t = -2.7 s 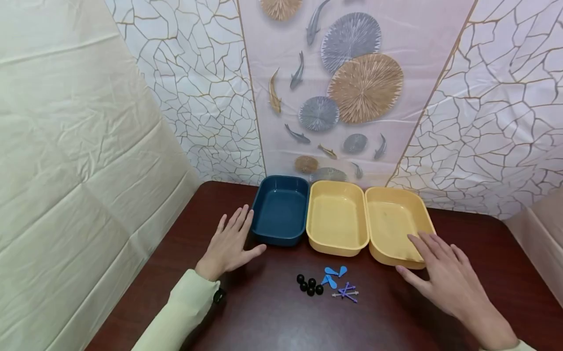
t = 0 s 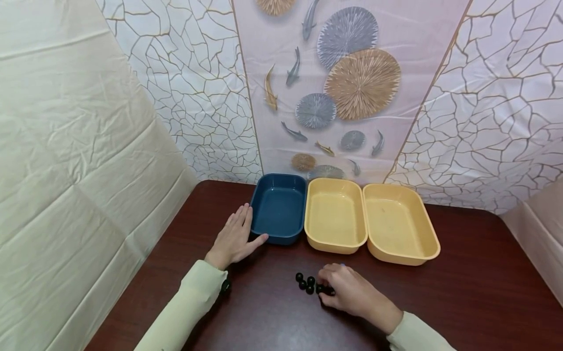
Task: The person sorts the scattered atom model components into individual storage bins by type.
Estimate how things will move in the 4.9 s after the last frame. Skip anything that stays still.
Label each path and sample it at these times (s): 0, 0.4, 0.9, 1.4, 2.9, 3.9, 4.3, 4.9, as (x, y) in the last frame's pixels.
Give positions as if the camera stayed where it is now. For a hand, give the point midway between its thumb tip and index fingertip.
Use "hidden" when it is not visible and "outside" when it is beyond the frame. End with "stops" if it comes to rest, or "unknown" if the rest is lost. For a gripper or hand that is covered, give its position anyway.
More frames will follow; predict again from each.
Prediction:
black marble: (318, 289) (319, 285) (319, 269) (316, 239) (285, 212) (269, 218) stops
right hand: (326, 289) (326, 285) (325, 271) (322, 242) (291, 213) (283, 212) (291, 215) (307, 244)

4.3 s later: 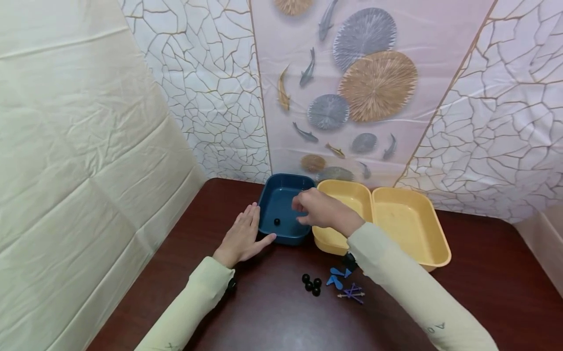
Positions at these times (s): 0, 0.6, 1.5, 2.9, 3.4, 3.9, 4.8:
black marble: (316, 292) (316, 292) (316, 292) (321, 270) (326, 251) (324, 233) (299, 215)
right hand: (300, 216) (316, 245) (325, 282) (327, 272) (331, 252) (331, 234) (305, 217)

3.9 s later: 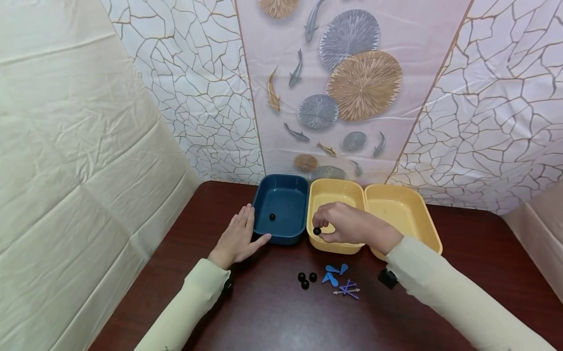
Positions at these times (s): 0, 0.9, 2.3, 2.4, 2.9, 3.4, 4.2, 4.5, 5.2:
black marble: (317, 231) (292, 214) (285, 221) stops
right hand: (323, 232) (298, 216) (295, 215) (297, 216) (304, 228) (313, 240) (320, 270) stops

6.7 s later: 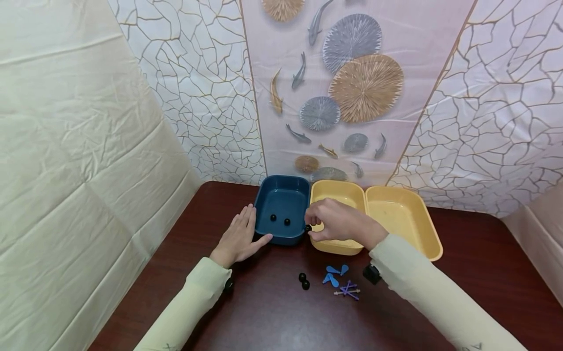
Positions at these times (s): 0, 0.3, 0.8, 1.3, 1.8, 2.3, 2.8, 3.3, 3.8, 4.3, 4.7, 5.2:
black marble: (308, 228) (304, 219) (293, 217) (286, 221) (285, 234) (285, 234) (285, 234) (285, 234) hidden hidden hidden hidden
black marble: (305, 285) (305, 285) (305, 285) (305, 285) (305, 285) (305, 285) (305, 285) (305, 285) (305, 285) (307, 287) (310, 283) (312, 262)
right hand: (314, 231) (310, 222) (299, 219) (291, 222) (294, 220) (309, 232) (322, 256) (317, 277) (315, 286) (313, 287) (316, 284) (317, 265)

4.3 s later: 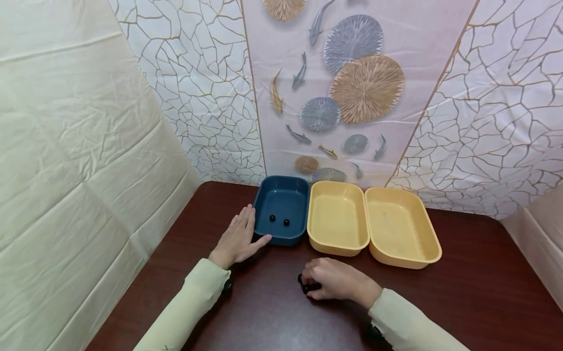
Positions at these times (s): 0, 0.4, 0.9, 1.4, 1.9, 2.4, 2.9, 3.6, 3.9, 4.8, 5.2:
black marble: (306, 288) (309, 284) (311, 263) (308, 242) (304, 226) (299, 220) (291, 220) (274, 228) stops
right hand: (312, 288) (316, 285) (316, 266) (313, 246) (308, 231) (302, 225) (293, 225) (292, 225) (295, 227) (305, 254) (309, 271)

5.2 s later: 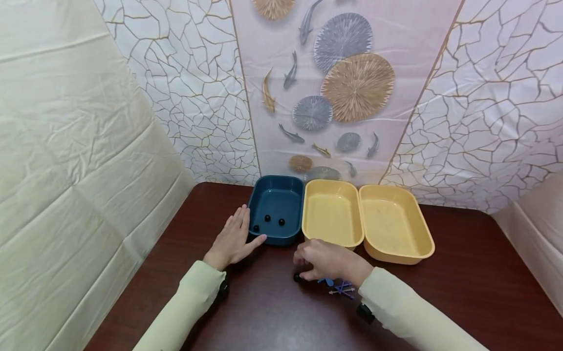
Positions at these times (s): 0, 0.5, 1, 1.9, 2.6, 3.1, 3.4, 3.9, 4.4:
black marble: (297, 277) (297, 277) (295, 268) (286, 229) (281, 219) (282, 223) (269, 231) stops
right hand: (304, 270) (302, 277) (300, 269) (291, 231) (285, 220) (283, 224) (291, 221) (322, 229) (350, 246)

